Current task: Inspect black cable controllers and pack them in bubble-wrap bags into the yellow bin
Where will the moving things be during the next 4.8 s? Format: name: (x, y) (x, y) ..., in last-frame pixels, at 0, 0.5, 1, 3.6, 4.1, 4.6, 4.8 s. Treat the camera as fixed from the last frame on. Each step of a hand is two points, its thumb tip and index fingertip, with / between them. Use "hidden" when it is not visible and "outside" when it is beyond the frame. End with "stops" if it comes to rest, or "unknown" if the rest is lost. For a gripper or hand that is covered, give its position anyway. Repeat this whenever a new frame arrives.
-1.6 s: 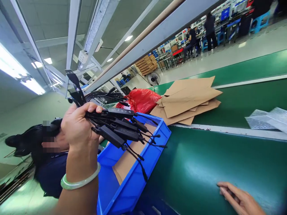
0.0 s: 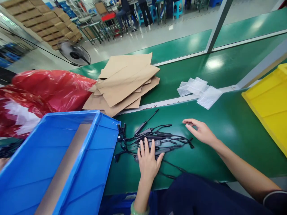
bundle of black cable controllers: (152, 143) (144, 129) (141, 129) stops
left hand: (161, 152)/(154, 140) (164, 132)/(154, 122) (174, 139)/(175, 141) unknown
right hand: (186, 126)/(183, 122) (209, 120)/(206, 121) (199, 127)/(197, 131) unknown

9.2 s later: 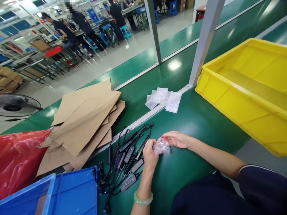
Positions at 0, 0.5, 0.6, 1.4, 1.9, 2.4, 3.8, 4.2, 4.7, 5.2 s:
small clear bag of red rings: (162, 146) (164, 146) (163, 146) (153, 146) (138, 154) (93, 181) (133, 183) (138, 190) (158, 190) (146, 195)
left hand: (156, 143)/(157, 145) (158, 144)/(158, 144) (159, 144)/(159, 144) (160, 142)/(157, 141) (144, 152)/(139, 146) (97, 171)/(91, 170) (136, 167)/(136, 166) (143, 172)/(142, 176) (160, 171)/(158, 182) (148, 178)/(147, 175)
right hand: (162, 136)/(162, 139) (163, 138)/(163, 139) (163, 139)/(164, 139) (163, 137)/(160, 138) (167, 133)/(166, 136) (170, 126)/(164, 126) (145, 163)/(139, 166) (152, 171)/(148, 174) (164, 173)/(165, 175) (156, 175)/(155, 178)

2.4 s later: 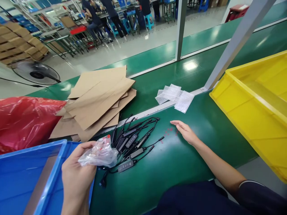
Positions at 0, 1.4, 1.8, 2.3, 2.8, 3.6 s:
small clear bag of red rings: (100, 154) (135, 166) (139, 173) (154, 179) (143, 180) (146, 181)
left hand: (104, 147)/(99, 144) (140, 152)/(140, 152) (145, 158)/(143, 162) (159, 163)/(155, 173) (147, 165)/(147, 163) (149, 162)/(149, 168)
right hand: (176, 124)/(171, 123) (150, 151)/(144, 152) (155, 160)/(150, 162) (163, 165)/(163, 168) (157, 164)/(154, 167) (156, 164)/(152, 167)

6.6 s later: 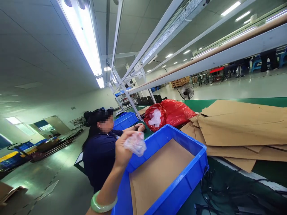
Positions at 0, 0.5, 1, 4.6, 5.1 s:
small clear bag of red rings: (135, 144) (222, 173) outside outside outside
left hand: (141, 136)/(139, 135) (261, 176)/(249, 169) unknown

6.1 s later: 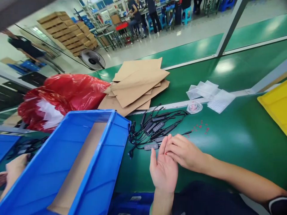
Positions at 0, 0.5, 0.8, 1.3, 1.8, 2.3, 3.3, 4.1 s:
tiny red ring: (138, 160) (173, 144) (189, 136) (198, 131) (191, 131) hidden hidden hidden
left hand: (154, 147)/(166, 137) (158, 149)/(159, 145) (176, 144)/(179, 142) (189, 134)/(191, 134) (189, 136)/(191, 131) (187, 135)/(189, 135) (184, 118)/(187, 119) (193, 121)/(193, 118)
right hand: (168, 152)/(168, 155) (184, 145)/(184, 149) (191, 140)/(190, 143) (201, 132)/(198, 133) (193, 132)/(190, 132) (191, 135)/(188, 135) (198, 124)/(197, 125) (194, 117)/(193, 119)

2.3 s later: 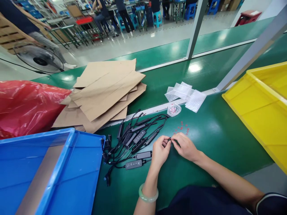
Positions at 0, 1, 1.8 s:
left hand: (171, 141)/(172, 141) (165, 122)/(168, 123) (173, 128)/(173, 123)
right hand: (174, 140)/(171, 141) (179, 127)/(178, 129) (174, 122)/(173, 124)

